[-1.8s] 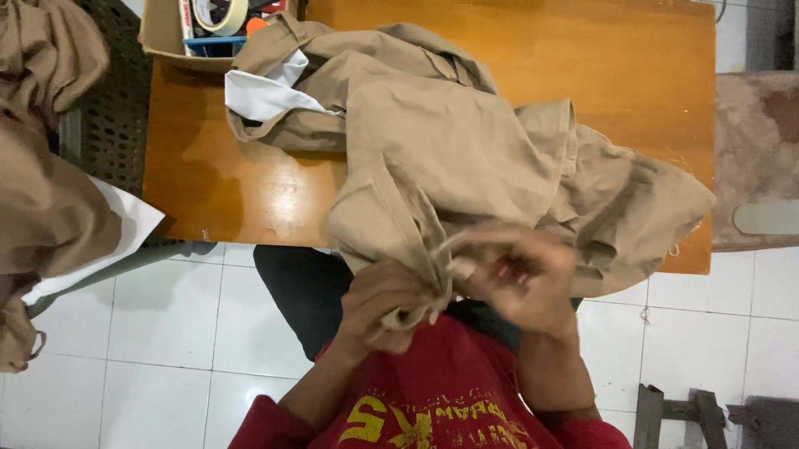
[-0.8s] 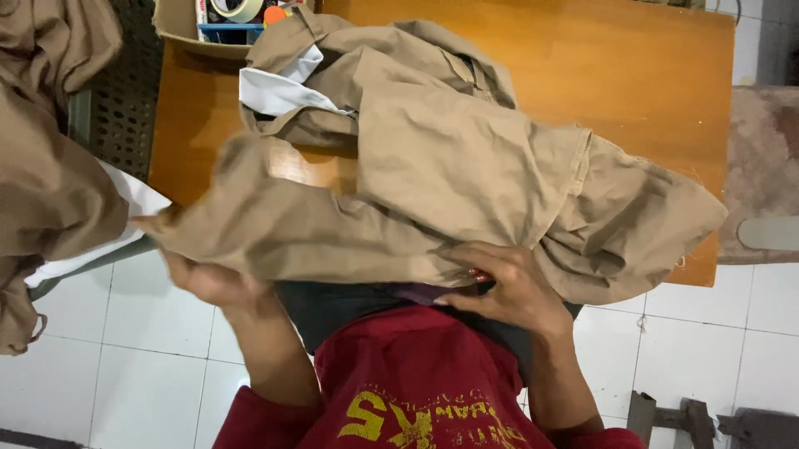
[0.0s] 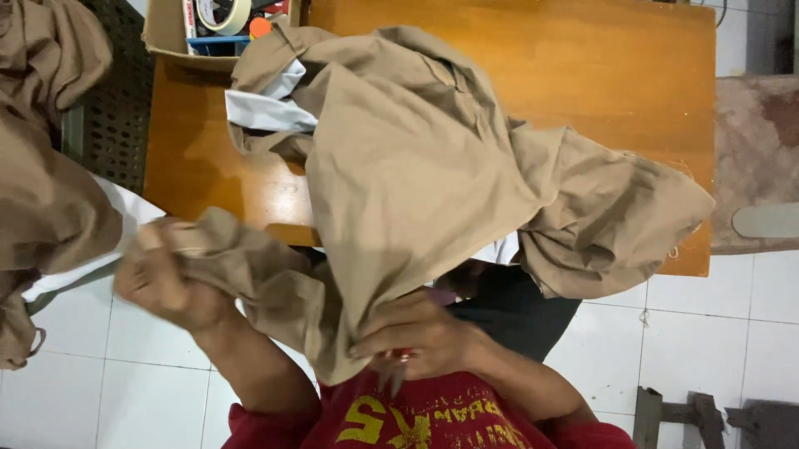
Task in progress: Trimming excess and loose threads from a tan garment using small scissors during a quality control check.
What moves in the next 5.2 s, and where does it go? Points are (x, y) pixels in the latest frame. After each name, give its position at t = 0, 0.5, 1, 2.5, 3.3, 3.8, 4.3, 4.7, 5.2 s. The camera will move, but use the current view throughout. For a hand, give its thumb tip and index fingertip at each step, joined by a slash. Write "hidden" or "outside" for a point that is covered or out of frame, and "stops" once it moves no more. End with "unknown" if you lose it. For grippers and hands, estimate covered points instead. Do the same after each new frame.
tan trousers with white pockets: (449, 175) (444, 175) (439, 180) (462, 180) (475, 186) (468, 177) stops
small red thread snips: (396, 364) (345, 371) (671, 207) (636, 278) (572, 288) (634, 331) (653, 320) (657, 322) (619, 271)
left hand: (147, 229)/(184, 233) (344, 272)/(352, 246) (212, 257)/(237, 229) (424, 255)/(371, 225) (468, 268)/(478, 252) (454, 253)/(450, 229) (434, 250)/(434, 232) (426, 259)/(428, 256) (426, 246)/(422, 242)
right hand: (362, 359)/(353, 356) (323, 366)/(301, 364) (631, 155)/(661, 153) (578, 250)/(582, 248) (513, 280)/(527, 225) (578, 278)/(571, 288) (589, 276)/(595, 276) (586, 287)/(597, 284) (567, 254)/(573, 252)

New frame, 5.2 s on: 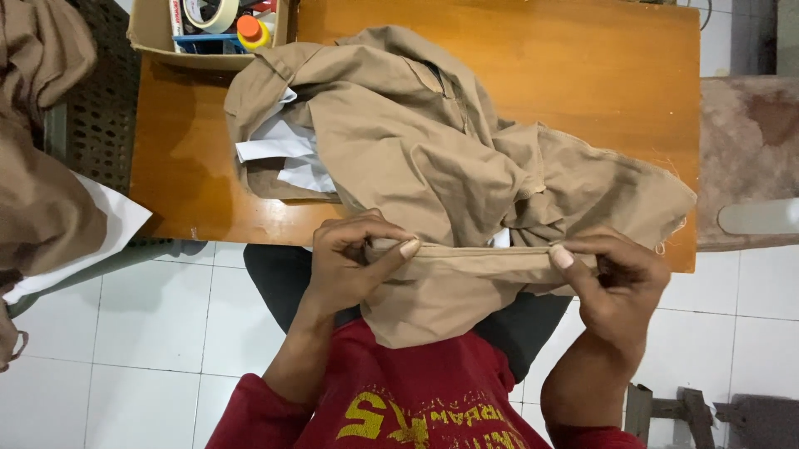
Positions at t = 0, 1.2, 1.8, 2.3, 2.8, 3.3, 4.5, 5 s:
small red thread snips: (607, 266) (527, 279) (517, 266) (573, 268) (588, 271) (550, 335) (558, 306) (584, 247)
left hand: (416, 242)/(412, 238) (455, 259)/(453, 229) (445, 260)/(441, 219) (412, 253)/(408, 227) (374, 223)/(365, 209) (341, 226)/(340, 243) (365, 215)/(364, 218) (388, 224)/(387, 244)
right hand: (556, 249)/(561, 247) (473, 269)/(481, 224) (480, 242)/(469, 242) (536, 226)/(524, 235) (568, 217)/(568, 223) (550, 278)/(542, 287) (537, 265)/(527, 253) (542, 216)/(543, 228)

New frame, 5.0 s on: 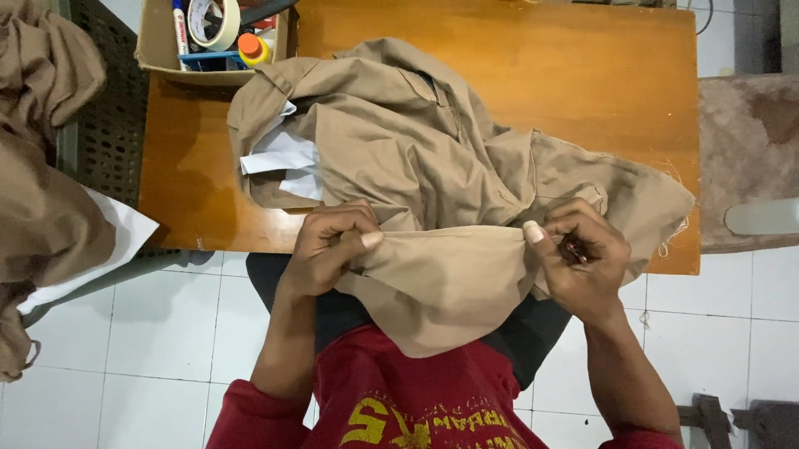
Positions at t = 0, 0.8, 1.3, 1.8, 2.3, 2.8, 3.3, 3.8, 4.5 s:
tan trousers with white pockets: (449, 187) (460, 197) (483, 202) (496, 194) (498, 199) (499, 202) (449, 201) stops
small red thread snips: (576, 249) (622, 242) (781, 260) (798, 257) outside (791, 221) (658, 186) (679, 216) (665, 261)
left hand: (380, 230)/(380, 250) (414, 240)/(419, 233) (401, 250)/(387, 227) (414, 270)/(402, 275) (426, 204)/(413, 176) (348, 206)/(347, 209) (271, 202)/(256, 210) (301, 208)/(274, 220) (306, 212)/(295, 209)
right hand: (533, 220)/(535, 231) (592, 195)/(594, 208) (757, 212)/(744, 220) outside/(786, 213) outside/(777, 224) (758, 187)/(750, 204) (630, 178)/(626, 199) (628, 201)/(632, 205) (616, 234)/(633, 236)

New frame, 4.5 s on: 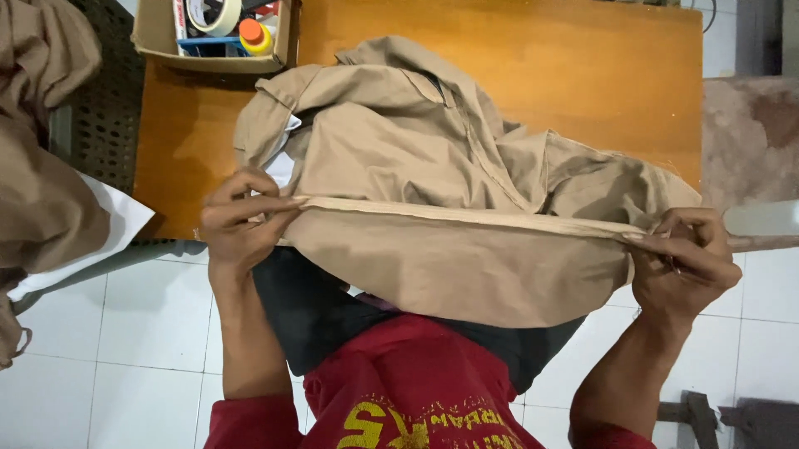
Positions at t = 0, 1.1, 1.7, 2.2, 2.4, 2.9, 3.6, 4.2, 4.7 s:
tan trousers with white pockets: (459, 193) (457, 185) (450, 184) (460, 183) (438, 179) (444, 190) stops
small red thread snips: (668, 259) (467, 282) (552, 253) (681, 253) (747, 261) (636, 244) (613, 278) (610, 280) (609, 269)
left hand: (308, 201)/(297, 199) (382, 240)/(380, 255) (307, 191)/(267, 161) (224, 161)/(222, 154) (110, 112)/(88, 106) (204, 135)/(214, 133) (409, 228)/(411, 223) (397, 263)/(380, 247) (380, 237)/(368, 243)
right hand: (620, 231)/(637, 234) (418, 264)/(430, 221) (514, 215)/(514, 221) (647, 195)/(652, 207) (730, 198)/(720, 216) (590, 214)/(603, 210) (564, 256)/(573, 250) (559, 259)/(575, 253) (562, 245)/(572, 254)

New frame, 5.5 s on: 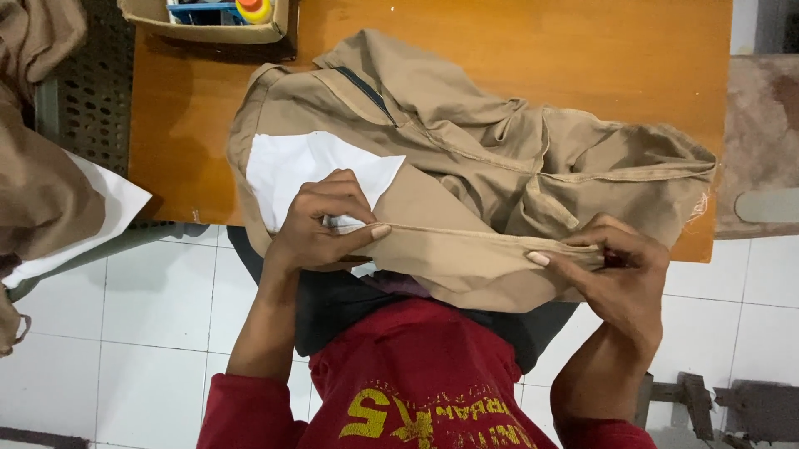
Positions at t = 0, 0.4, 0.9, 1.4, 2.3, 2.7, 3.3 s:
tan trousers with white pockets: (464, 177) (464, 176) (466, 178) (467, 181) (463, 173) (468, 176) (489, 179)
small red thread snips: (617, 259) (618, 259) (636, 277) (639, 305) (478, 281) (518, 247) (613, 235)
left hand: (390, 226)/(376, 229) (388, 229)/(380, 229) (382, 222)/(377, 214) (374, 199)/(376, 201) (388, 205)/(397, 204) (391, 227)/(372, 198) (324, 255)/(301, 208)
right hand: (539, 258)/(561, 245) (542, 254)/(560, 243) (567, 258)/(577, 258) (601, 252)/(583, 260) (437, 247)/(442, 224) (492, 204)/(482, 206) (586, 173)/(598, 175)

